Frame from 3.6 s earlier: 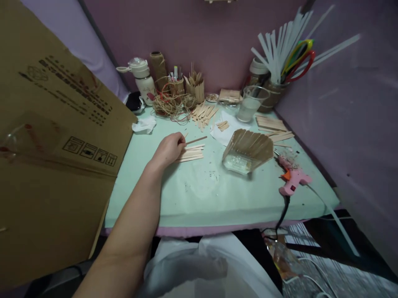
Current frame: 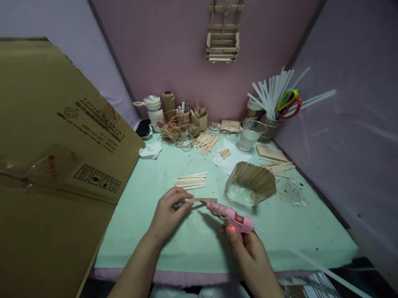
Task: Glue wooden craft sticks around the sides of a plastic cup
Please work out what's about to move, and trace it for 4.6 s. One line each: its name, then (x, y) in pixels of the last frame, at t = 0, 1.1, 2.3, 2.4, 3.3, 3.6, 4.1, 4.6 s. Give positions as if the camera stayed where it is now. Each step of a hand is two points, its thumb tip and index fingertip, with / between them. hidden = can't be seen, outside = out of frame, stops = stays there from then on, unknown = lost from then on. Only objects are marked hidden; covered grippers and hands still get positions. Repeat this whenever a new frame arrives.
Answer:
pink hot glue gun: (233, 219) (232, 219) (238, 218) (237, 217) (239, 215) (238, 215) (240, 216) (326, 223)
right hand: (228, 226)/(222, 220) (226, 225)/(219, 221) (232, 223)/(227, 214) (232, 222)/(227, 215) (234, 220)/(229, 213) (233, 219)/(228, 210) (235, 219)/(229, 206) (311, 222)/(306, 222)

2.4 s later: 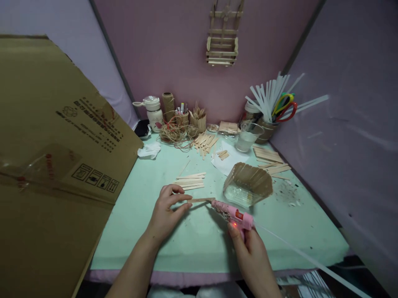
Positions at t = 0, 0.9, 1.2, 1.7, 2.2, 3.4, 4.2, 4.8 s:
wooden craft stick: (201, 199) (200, 200) (199, 200) (200, 200) (199, 197) hidden (243, 203) (238, 197)
pink hot glue gun: (234, 217) (236, 215) (235, 215) (237, 216) (319, 222) (301, 212) (301, 212) hidden
left hand: (189, 202)/(192, 198) (189, 201)/(191, 198) (189, 201)/(191, 198) (188, 201)/(191, 198) (188, 198)/(190, 197) (220, 212)/(227, 210) (231, 178)/(236, 181) (237, 184)/(236, 186)
right hand: (230, 222)/(225, 215) (232, 219)/(227, 213) (231, 219)/(226, 211) (233, 219)/(226, 207) (305, 221)/(301, 221) (227, 208)/(223, 214) (261, 208)/(261, 210) (248, 193)/(249, 197)

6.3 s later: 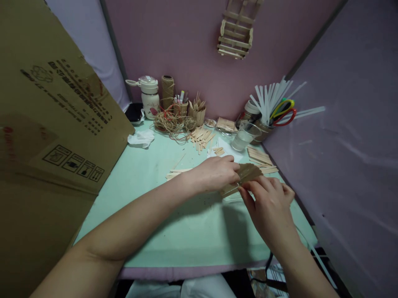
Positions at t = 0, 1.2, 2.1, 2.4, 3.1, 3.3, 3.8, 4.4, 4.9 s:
left hand: (232, 181)/(232, 183) (227, 183)/(243, 157) (228, 201)/(234, 175) (228, 201)/(233, 175) (225, 202)/(234, 171) (225, 202)/(235, 172) (226, 200)/(237, 169) (226, 203)/(233, 171) (225, 197)/(234, 170)
right hand: (240, 183)/(243, 191) (241, 183)/(244, 191) (241, 184)/(243, 191) (242, 184)/(243, 190) (260, 196)/(272, 183) (246, 200)/(260, 183) (238, 200)/(247, 183) (241, 199)/(257, 184) (246, 198)/(257, 179)

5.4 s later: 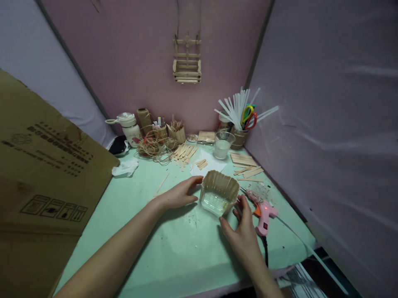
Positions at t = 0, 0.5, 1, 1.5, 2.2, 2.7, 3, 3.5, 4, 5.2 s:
left hand: (198, 201)/(206, 180) (205, 212)/(199, 177) (210, 219)/(199, 181) (211, 219)/(200, 181) (207, 211)/(195, 179) (210, 214)/(198, 180) (210, 215)/(199, 179) (210, 215)/(200, 178) (161, 187)/(165, 188) (173, 210)/(174, 211)
right hand: (223, 213)/(240, 193) (228, 201)/(219, 198) (216, 194)/(211, 204) (213, 193)/(206, 201) (246, 193)/(241, 182) (222, 213)/(229, 185) (221, 210)/(226, 192) (220, 210)/(225, 192) (224, 211)/(236, 190) (236, 215)/(245, 201)

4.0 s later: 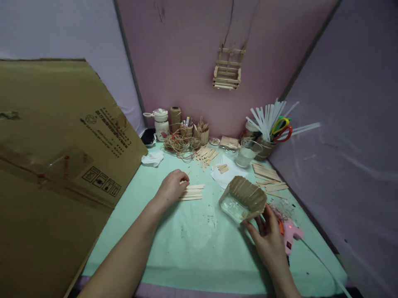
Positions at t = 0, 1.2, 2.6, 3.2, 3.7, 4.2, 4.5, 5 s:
wooden craft stick: hidden (210, 210) (226, 230) (224, 224) (221, 213) (209, 209) (203, 210) (206, 212)
pink hot glue gun: (290, 230) (290, 230) (289, 228) (288, 226) (306, 236) (254, 236) (233, 231) (226, 230)
left hand: (186, 181)/(189, 182) (200, 204)/(200, 205) (225, 215)/(223, 209) (224, 209)/(220, 205) (216, 200)/(215, 197) (203, 205)/(202, 203) (194, 209)/(196, 210) (195, 210)/(196, 212)
right hand: (246, 218)/(260, 200) (260, 224)/(271, 212) (286, 231)/(289, 236) (286, 231)/(291, 238) (302, 243)/(295, 231) (247, 250)/(241, 242) (231, 245)/(226, 239) (225, 241)/(220, 227)

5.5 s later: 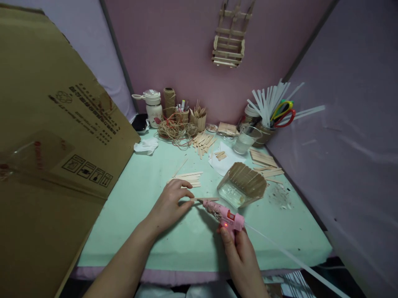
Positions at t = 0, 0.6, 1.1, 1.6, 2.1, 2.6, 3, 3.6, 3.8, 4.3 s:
wooden craft stick: (205, 199) (204, 199) (203, 198) (203, 199) (204, 199) (203, 195) (204, 194) (210, 191) (213, 199) (225, 204)
pink hot glue gun: (226, 217) (230, 217) (237, 217) (238, 216) (240, 216) (315, 221) (283, 206) (291, 209) stops
left hand: (193, 199)/(194, 200) (191, 199)/(194, 199) (191, 198)/(194, 199) (191, 198)/(193, 199) (192, 198)/(194, 199) (190, 194)/(192, 193) (192, 193)/(194, 193) (202, 191)/(204, 192) (205, 198)/(208, 198) (209, 190)/(215, 184)
right hand: (223, 227)/(217, 214) (227, 228)/(223, 215) (235, 226)/(230, 219) (235, 224)/(230, 217) (237, 224)/(234, 220) (303, 219)/(294, 216) (280, 211)/(282, 212) (253, 219)/(252, 215) (215, 202)/(211, 205) (228, 203)/(227, 208)

